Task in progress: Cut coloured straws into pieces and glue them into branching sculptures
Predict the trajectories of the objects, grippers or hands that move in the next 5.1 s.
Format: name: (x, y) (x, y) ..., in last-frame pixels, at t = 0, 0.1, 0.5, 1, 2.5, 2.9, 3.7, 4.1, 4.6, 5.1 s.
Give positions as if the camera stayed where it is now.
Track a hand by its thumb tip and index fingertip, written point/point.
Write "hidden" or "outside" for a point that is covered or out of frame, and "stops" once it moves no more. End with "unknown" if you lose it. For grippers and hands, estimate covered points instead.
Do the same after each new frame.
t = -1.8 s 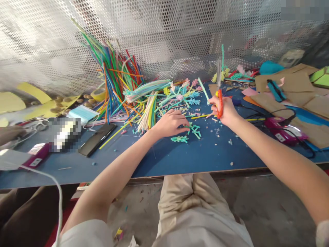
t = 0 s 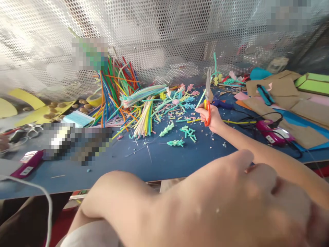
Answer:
orange and yellow scissors: (207, 103) (209, 103) (208, 104) (211, 102) (196, 112) (194, 114) (200, 113) (202, 114) (197, 121) (197, 121)
long mint-green straw: (201, 99) (202, 99) (200, 101) (204, 99) (196, 96) (192, 97) (181, 92) (172, 87) (188, 89) (190, 96)
right hand: (194, 110)/(201, 109) (195, 110)/(202, 109) (195, 110)/(201, 110) (197, 110)/(203, 108) (189, 122)/(193, 121) (186, 124)/(190, 120) (191, 122)/(193, 117) (195, 123)/(202, 118) (192, 129)/(194, 128) (192, 130)/(199, 126)

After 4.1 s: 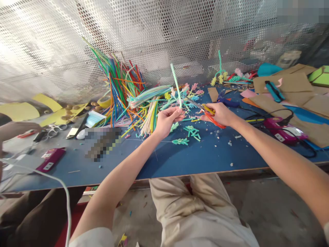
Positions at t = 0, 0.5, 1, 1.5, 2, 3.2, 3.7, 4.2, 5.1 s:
orange and yellow scissors: (207, 112) (202, 119) (201, 120) (201, 119) (210, 103) (208, 104) (199, 114) (198, 115) (206, 105)
long mint-green straw: (176, 86) (191, 88) (193, 94) (193, 92) (204, 121) (200, 110) (188, 111) (190, 112) (201, 101)
left hand: (183, 110)/(182, 111) (184, 113)/(183, 115) (186, 115)/(184, 116) (185, 115)/(184, 116) (193, 129)/(192, 129) (185, 125)/(185, 123) (197, 135)/(194, 112) (195, 132)/(193, 113) (183, 130)/(188, 128)
right hand: (199, 121)/(206, 116) (196, 127)/(198, 126) (196, 128)/(203, 124) (195, 126)/(203, 123) (202, 109)/(210, 111) (198, 113)/(207, 112) (189, 123)/(196, 118) (189, 124)/(196, 120) (195, 113)/(201, 113)

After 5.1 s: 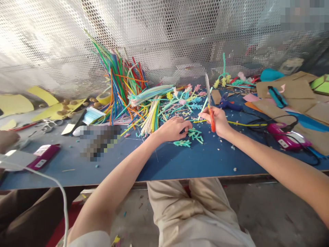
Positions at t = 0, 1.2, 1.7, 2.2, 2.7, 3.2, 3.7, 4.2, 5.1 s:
orange and yellow scissors: (210, 107) (211, 110) (209, 111) (207, 112) (208, 112) (208, 111) (208, 113) (207, 115) (204, 122)
long mint-green straw: (206, 103) (201, 107) (203, 102) (201, 103) (200, 105) (199, 107) (182, 89) (186, 87) (194, 97)
left hand: (186, 132)/(190, 130) (195, 121)/(193, 116) (196, 121)/(193, 116) (197, 122)/(195, 117) (198, 123)/(197, 121) (197, 123)/(196, 125) (188, 111)/(187, 112) (188, 110)/(186, 112) (189, 116)/(188, 119)
right hand: (199, 115)/(204, 115) (196, 119)/(202, 115) (196, 119)/(201, 116) (195, 120)/(200, 118) (195, 119)/(201, 118) (196, 119)/(200, 116) (198, 120)/(203, 116) (199, 124)/(213, 120) (196, 130)/(205, 127)

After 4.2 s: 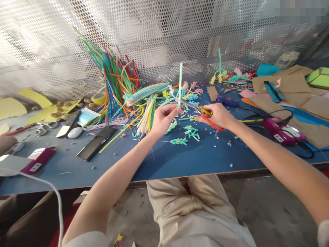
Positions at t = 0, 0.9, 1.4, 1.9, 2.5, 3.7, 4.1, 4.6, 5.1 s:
orange and yellow scissors: (203, 113) (199, 119) (199, 120) (207, 103) (215, 98) (211, 105) stops
long mint-green straw: (180, 84) (189, 94) (187, 95) (188, 111) stops
bunch of short green straw pieces: (192, 132) (192, 132) (192, 132) (192, 132) (192, 132) (193, 130) (191, 131) (188, 134) (202, 136)
left hand: (182, 108)/(181, 110) (184, 114)/(183, 117) (184, 114)/(183, 117) (190, 126)/(188, 125) (191, 131)/(191, 123) (190, 129)/(194, 122) (189, 127)/(190, 118) (173, 119)/(172, 121) (171, 117)/(170, 119)
right hand: (195, 121)/(209, 117) (192, 128)/(201, 124) (191, 128)/(202, 124) (196, 110)/(205, 113) (204, 100)/(214, 106) (211, 108)/(215, 105) (198, 136)/(191, 123) (187, 139)/(183, 132) (194, 129)/(192, 129)

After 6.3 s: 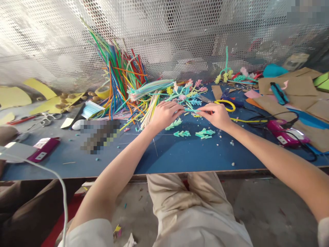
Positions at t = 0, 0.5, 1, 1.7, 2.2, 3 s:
right hand: (197, 113)/(196, 113) (192, 118)/(189, 109) (201, 106)/(198, 106) (195, 113)/(194, 114) (196, 113)/(195, 114) (224, 100)/(224, 96)

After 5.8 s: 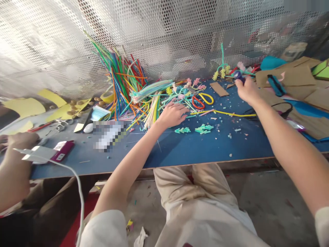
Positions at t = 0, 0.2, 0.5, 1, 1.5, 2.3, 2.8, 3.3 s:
dark blue glue gun: (239, 77) (241, 69) (228, 79) (211, 89) (217, 94) (206, 98) (205, 102) (205, 104)
left hand: (186, 115)/(189, 112) (184, 117)/(185, 118) (184, 118)/(186, 119) (185, 117)/(186, 117) (190, 117)/(191, 117) (183, 113)/(184, 113) (184, 115)/(185, 114) (187, 118)/(189, 116)
right hand: (236, 82)/(240, 83) (234, 79)/(238, 73) (225, 87)/(229, 80) (214, 98)/(213, 91) (213, 99)/(216, 99) (196, 106)/(203, 107) (196, 109)/(202, 110) (195, 113)/(200, 112)

